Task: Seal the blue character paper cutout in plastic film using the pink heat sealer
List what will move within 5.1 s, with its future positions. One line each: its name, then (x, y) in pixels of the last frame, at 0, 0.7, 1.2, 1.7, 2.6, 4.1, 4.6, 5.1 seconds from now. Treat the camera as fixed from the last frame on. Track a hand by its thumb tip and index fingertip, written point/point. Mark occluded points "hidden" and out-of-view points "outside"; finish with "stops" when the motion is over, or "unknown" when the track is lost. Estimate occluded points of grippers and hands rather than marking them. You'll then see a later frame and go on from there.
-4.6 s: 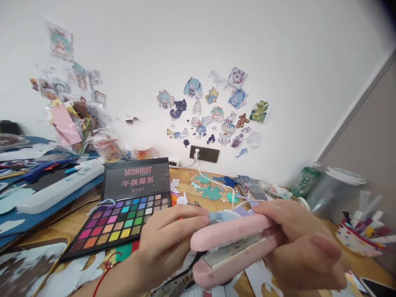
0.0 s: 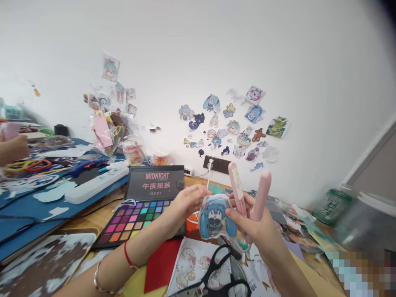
pink heat sealer: (249, 198) (245, 199) (243, 200) (245, 201) (262, 199) (293, 207) (295, 206) (280, 195)
blue character cutout in plastic film: (218, 216) (209, 206) (210, 207) (213, 210) (217, 211) (219, 220) (218, 218) (218, 215)
left hand: (206, 190)/(208, 199) (210, 208)/(212, 204) (212, 210)/(212, 206) (215, 214)/(216, 208) (218, 216)/(217, 210) (211, 229)/(211, 221) (218, 225)/(214, 218) (221, 221)/(217, 217)

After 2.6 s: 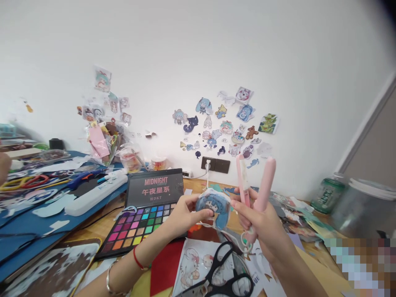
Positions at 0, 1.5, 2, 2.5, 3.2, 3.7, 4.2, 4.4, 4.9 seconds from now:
pink heat sealer: (254, 194) (276, 198) (278, 197) (267, 188) (217, 224) (222, 221) (225, 219) (234, 224) (233, 226)
blue character cutout in plastic film: (213, 209) (215, 216) (213, 214) (214, 213) (189, 180) (191, 182) (182, 175) (191, 184) (196, 189)
left hand: (215, 214)/(215, 208) (208, 226)/(207, 218) (214, 222)/(210, 215) (217, 217)/(213, 214) (190, 183)/(189, 180) (191, 185)/(194, 182) (184, 177)/(185, 178) (190, 189)/(190, 183) (195, 200)/(193, 195)
right hand: (231, 199)/(236, 193) (241, 217)/(241, 200) (240, 213)/(244, 203) (239, 206)/(243, 204) (220, 201)/(210, 221) (222, 203)/(211, 223) (223, 226)/(224, 213) (230, 235)/(234, 217) (232, 238)/(234, 224)

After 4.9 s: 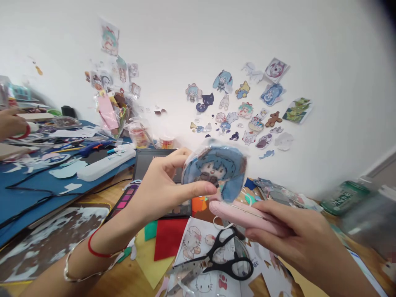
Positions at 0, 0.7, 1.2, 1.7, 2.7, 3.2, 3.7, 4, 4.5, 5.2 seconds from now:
pink heat sealer: (251, 218) (253, 220) (231, 235) (215, 246) stops
blue character cutout in plastic film: (215, 172) (220, 179) (209, 168) (208, 168) (219, 180) (240, 175) (238, 184) (239, 192) (229, 190) (208, 199)
left hand: (214, 184)/(210, 178) (219, 188)/(214, 182) (211, 167)/(212, 171) (212, 172)/(209, 173) (220, 186)/(220, 184) (223, 190)/(217, 203) (209, 174)/(211, 186) (212, 180)/(216, 177) (221, 178)/(226, 172) (208, 176)/(228, 190)

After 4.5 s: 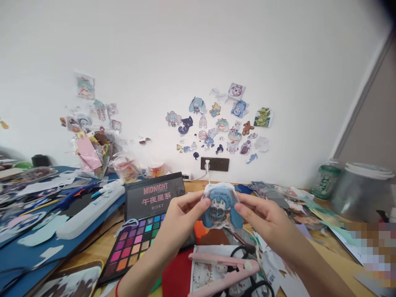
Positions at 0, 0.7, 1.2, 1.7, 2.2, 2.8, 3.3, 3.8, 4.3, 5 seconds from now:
blue character cutout in plastic film: (222, 207) (207, 220) (208, 219) (210, 218) (214, 224) (215, 215) (217, 222) (216, 231) (212, 230) (207, 220)
left hand: (212, 198)/(216, 189) (202, 196)/(223, 205) (204, 199)/(221, 211) (221, 220)/(226, 223) (222, 229)/(227, 234) (218, 224)/(222, 228) (222, 232)/(229, 228) (219, 244)/(224, 245) (214, 241)/(217, 245) (210, 228)/(212, 233)
right hand: (233, 201)/(220, 191) (217, 218)/(213, 204) (220, 209)/(217, 210) (228, 204)/(222, 195) (229, 206)/(225, 207) (238, 207)/(235, 210) (239, 214)/(236, 204) (243, 221)/(246, 220) (239, 225)/(247, 223) outside/(221, 259)

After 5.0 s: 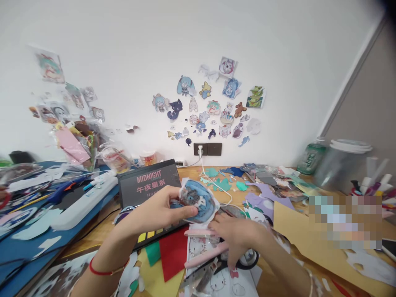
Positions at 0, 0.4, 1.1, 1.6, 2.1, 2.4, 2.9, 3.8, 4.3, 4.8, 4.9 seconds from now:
pink heat sealer: (213, 245) (210, 245) (226, 196) (223, 208) (227, 200) (224, 180) (225, 185) (224, 185) (221, 183) (222, 174) (235, 171)
blue character cutout in plastic film: (197, 201) (179, 177) (177, 197) (176, 202) (183, 201) (196, 197) (188, 201) (189, 202) (189, 201) (192, 190) (193, 191)
left hand: (199, 209)/(202, 213) (184, 182)/(185, 180) (184, 193)/(194, 189) (190, 196)/(199, 195) (193, 202)/(192, 203) (198, 204)/(188, 213) (193, 206)/(175, 221) (194, 207)/(177, 222) (193, 206)/(179, 218) (193, 195)/(187, 200) (194, 196)/(187, 201)
right hand: (233, 269)/(213, 233) (224, 256)/(213, 240) (244, 204)/(232, 186) (244, 213)/(231, 192) (241, 207)/(231, 187) (233, 197)/(217, 182) (233, 190)/(221, 197) (232, 193)/(225, 200) (229, 191)/(226, 203) (234, 185)/(224, 181) (247, 178)/(236, 191)

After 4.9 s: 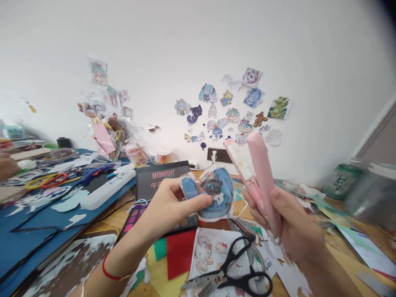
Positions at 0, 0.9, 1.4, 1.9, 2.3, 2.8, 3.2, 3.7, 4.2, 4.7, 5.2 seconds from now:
pink heat sealer: (257, 180) (252, 195) (236, 218) (234, 206) (245, 184) (245, 178) (250, 180) (287, 179) (328, 176) (346, 173) (227, 258)
blue character cutout in plastic film: (210, 193) (212, 193) (208, 216) (206, 220) (217, 198) (218, 187) (217, 185) (222, 191) (235, 219) (229, 223) (192, 166)
left hand: (211, 198)/(203, 202) (214, 202)/(210, 182) (209, 231)/(214, 199) (209, 190)/(208, 192) (217, 186)/(213, 173) (223, 191)/(225, 191) (217, 187)/(221, 190) (220, 194)/(225, 196) (230, 218)/(237, 222) (224, 216)/(231, 226) (199, 170)/(200, 169)
right hand: (268, 188)/(254, 200) (254, 207)/(255, 192) (247, 230)/(248, 206) (236, 211)/(234, 213) (248, 189)/(247, 203) (250, 185)/(254, 204) (261, 180)/(252, 196) (265, 182)/(257, 177) (278, 189)/(278, 174) (275, 193)/(275, 176) (247, 274)/(230, 251)

